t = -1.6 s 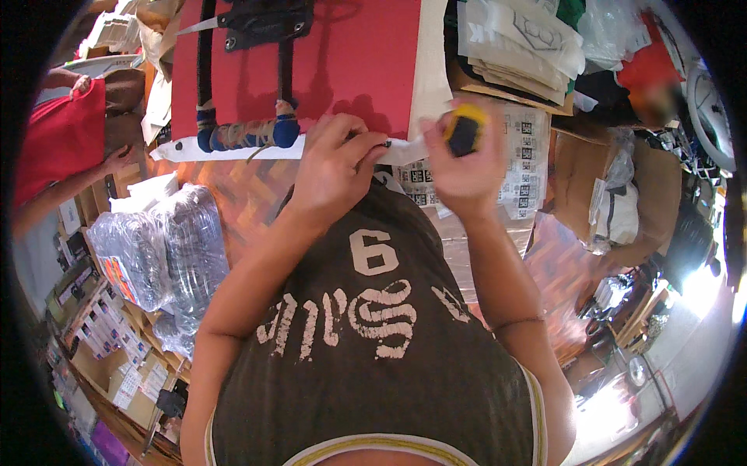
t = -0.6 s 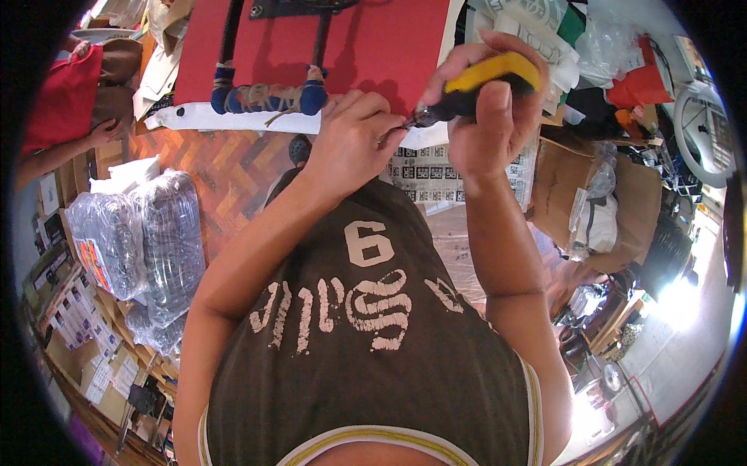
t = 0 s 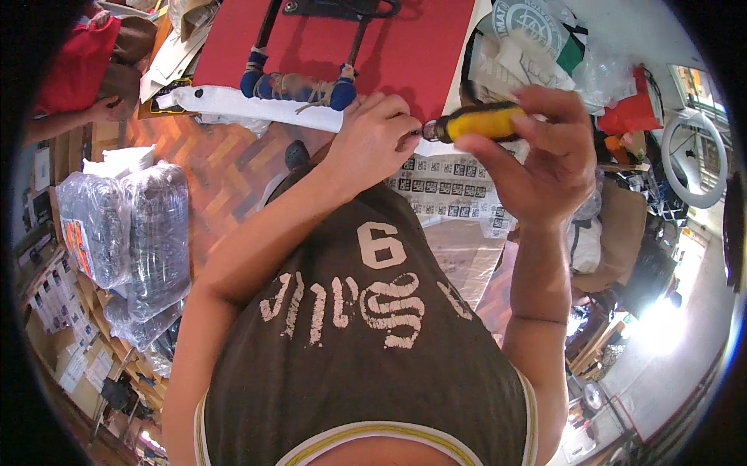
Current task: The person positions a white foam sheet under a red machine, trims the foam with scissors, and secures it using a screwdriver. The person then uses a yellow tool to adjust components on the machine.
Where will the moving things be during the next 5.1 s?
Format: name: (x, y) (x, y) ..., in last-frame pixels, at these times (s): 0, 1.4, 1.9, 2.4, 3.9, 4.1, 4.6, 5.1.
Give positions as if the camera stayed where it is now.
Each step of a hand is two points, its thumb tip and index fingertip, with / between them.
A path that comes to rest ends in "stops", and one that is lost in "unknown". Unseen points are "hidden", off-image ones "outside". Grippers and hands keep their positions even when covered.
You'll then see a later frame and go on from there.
yellow and black screwdriver: (473, 125) (472, 124) (471, 128) (470, 115) (475, 126) (467, 119) (456, 109) (469, 116)
left hand: (413, 140)/(409, 127) (410, 137)/(410, 125) (455, 154)/(490, 79) (364, 115)/(387, 95) (402, 111)/(398, 106) (406, 108)/(402, 108) (400, 110)/(402, 104) (402, 117)/(404, 109)
right hand: (467, 140)/(511, 118) (467, 136)/(499, 123) (477, 145)/(504, 131) (464, 136)/(501, 113) (469, 135)/(488, 101) (467, 144)/(477, 109) (443, 136)/(458, 96) (461, 123)/(483, 76)

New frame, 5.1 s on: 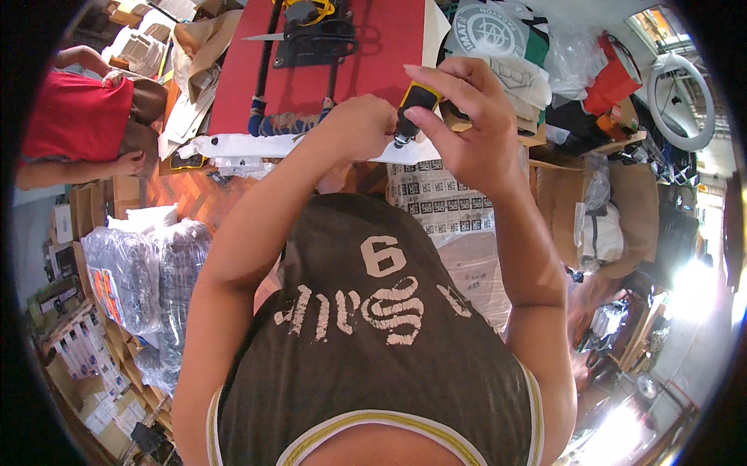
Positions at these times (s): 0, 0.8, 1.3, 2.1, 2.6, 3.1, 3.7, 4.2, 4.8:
yellow and black screwdriver: (416, 108) (405, 102) (403, 102) (397, 107) (390, 94) (394, 100) (400, 107) (396, 106) (415, 112)
white foam sheet: (286, 147) (264, 147) (258, 148) (275, 147) (274, 146) (265, 146) (257, 148) (381, 155) (272, 146)
left hand: (385, 137)/(386, 130) (405, 132)/(416, 104) (405, 134)/(413, 105) (424, 137)/(400, 97) (425, 124)/(394, 86) (424, 134)/(413, 98) (414, 143)/(420, 103) (411, 139)/(409, 103) (424, 141)/(439, 77)
right hand: (414, 117)/(411, 73) (411, 142)/(420, 145) (406, 143)/(418, 145) (410, 141)/(419, 144) (391, 151)/(405, 133) (410, 144)/(418, 139) (410, 141)/(417, 150) stops

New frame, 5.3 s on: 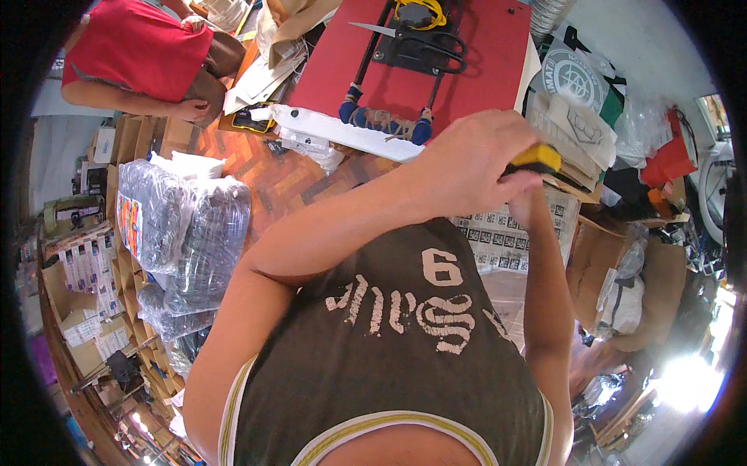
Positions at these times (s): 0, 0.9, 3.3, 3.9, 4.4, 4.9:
yellow and black screwdriver: (531, 161) (518, 174) (506, 145) (493, 153) (494, 147) (498, 165)
white foam sheet: (356, 136) (351, 132) (346, 128) (473, 181) (463, 175) (337, 123)
left hand: (525, 175)/(539, 138) (515, 188)/(542, 164) (503, 170)/(524, 136) (483, 161)/(506, 128) (482, 161)/(504, 131) (492, 182)/(516, 154)
right hand: (496, 172)/(495, 170) (486, 174)/(487, 181) stops

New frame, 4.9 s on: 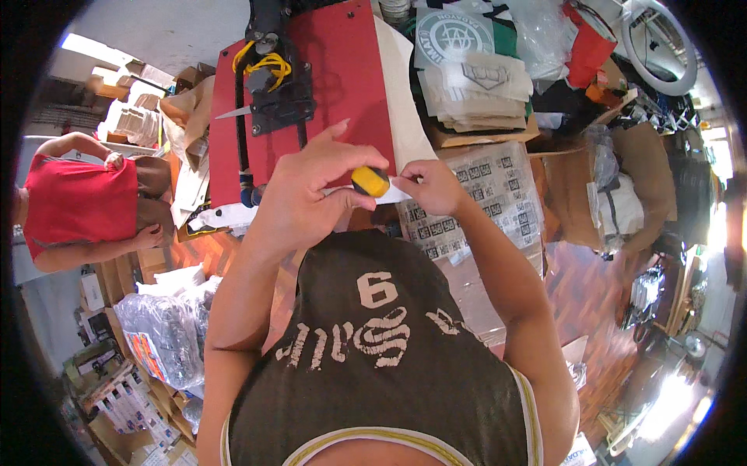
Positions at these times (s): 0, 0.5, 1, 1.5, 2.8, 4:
yellow and black screwdriver: (370, 182) (376, 174) (328, 80) (351, 93) (326, 84) (326, 84)
white foam sheet: (239, 216) (258, 212) (336, 189) (336, 189) (293, 187) (271, 187)
left hand: (372, 201)/(376, 165) (392, 199)/(376, 158) (336, 54)/(331, 41) (361, 56)/(349, 53) (243, 57)/(256, 50) (242, 49)/(241, 49)
right hand: (395, 183)/(402, 186) (406, 184)/(411, 185) (426, 137)/(429, 148) (390, 33)/(394, 36) (375, 11)/(371, 8) (386, 6)/(389, 5)

